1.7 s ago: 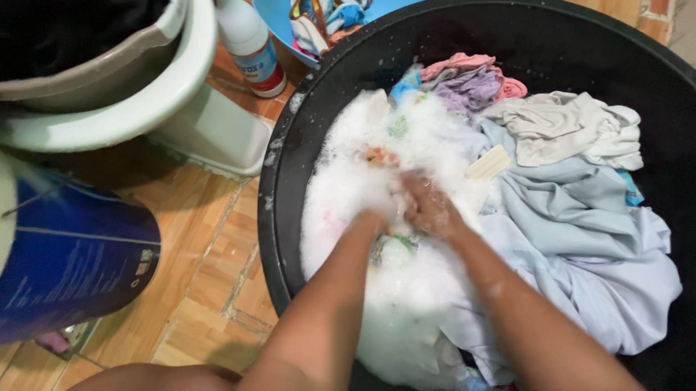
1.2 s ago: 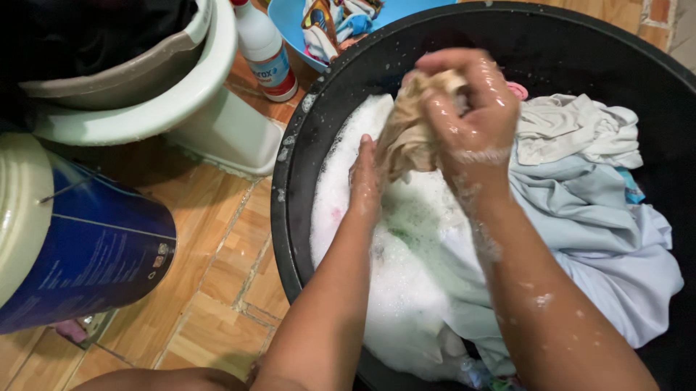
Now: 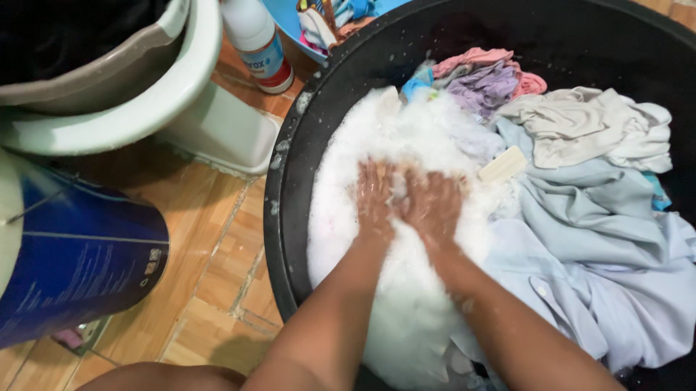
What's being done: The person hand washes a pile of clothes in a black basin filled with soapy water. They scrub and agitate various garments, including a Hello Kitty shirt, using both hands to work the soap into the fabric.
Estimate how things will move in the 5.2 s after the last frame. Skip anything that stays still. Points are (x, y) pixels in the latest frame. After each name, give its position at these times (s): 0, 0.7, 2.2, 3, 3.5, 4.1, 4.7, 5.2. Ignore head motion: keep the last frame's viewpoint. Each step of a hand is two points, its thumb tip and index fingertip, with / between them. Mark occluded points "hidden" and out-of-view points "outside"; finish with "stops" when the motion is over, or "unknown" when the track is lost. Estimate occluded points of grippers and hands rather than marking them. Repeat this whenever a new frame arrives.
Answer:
beige garment: (407, 179) (432, 129) (412, 124) (435, 148) (424, 157) (396, 81) outside outside
white, blue and green printed garment: (420, 85) (420, 85) (420, 85) (420, 85) (420, 85) (408, 88) (401, 91) (404, 124)
left hand: (402, 203)/(394, 169) (414, 173)/(398, 136) (373, 136)/(381, 99) (457, 151)/(447, 144) (399, 129)/(417, 138) (343, 60)/(361, 62) (372, 29)/(372, 29) (370, 184)/(371, 182)
right hand: (408, 199)/(411, 174) (452, 120)/(461, 103) (470, 117)/(454, 110) (477, 117)/(433, 111) (420, 150)/(423, 153) (422, 86)/(420, 58) (395, 97)/(402, 77) (399, 199)/(401, 195)

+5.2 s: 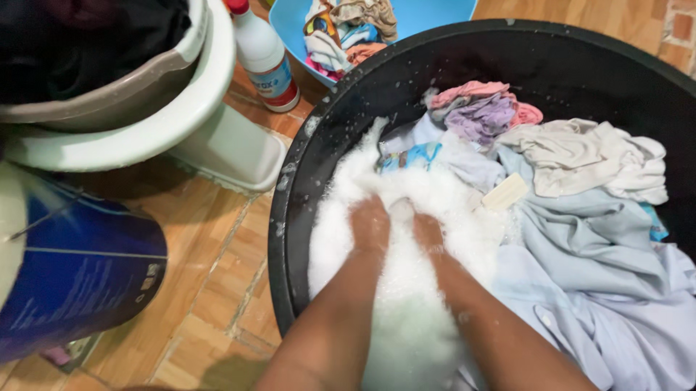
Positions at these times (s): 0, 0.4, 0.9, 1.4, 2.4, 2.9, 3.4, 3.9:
small pink garment with purple trim: hidden (415, 157) (414, 256) stops
white, blue and green printed garment: (411, 157) (411, 157) (411, 157) (428, 147) (408, 151) (461, 155) (434, 190) (431, 191)
cream soap bar: (505, 192) (505, 192) hidden hidden hidden (608, 213) (529, 213) (483, 213)
left hand: (376, 207)/(378, 205) (398, 192)/(397, 150) (395, 172)/(397, 179) (432, 183)/(413, 163) (423, 79)/(407, 96) (373, 110)/(355, 112) (407, 224)/(400, 216) (441, 161)/(445, 149)
right hand: (405, 223)/(407, 218) (438, 150)/(429, 166) (466, 184)/(481, 169) (479, 197)/(494, 172) (417, 210)/(409, 197) (649, 149)/(623, 172) (434, 206)/(441, 193) (492, 182)/(482, 176)

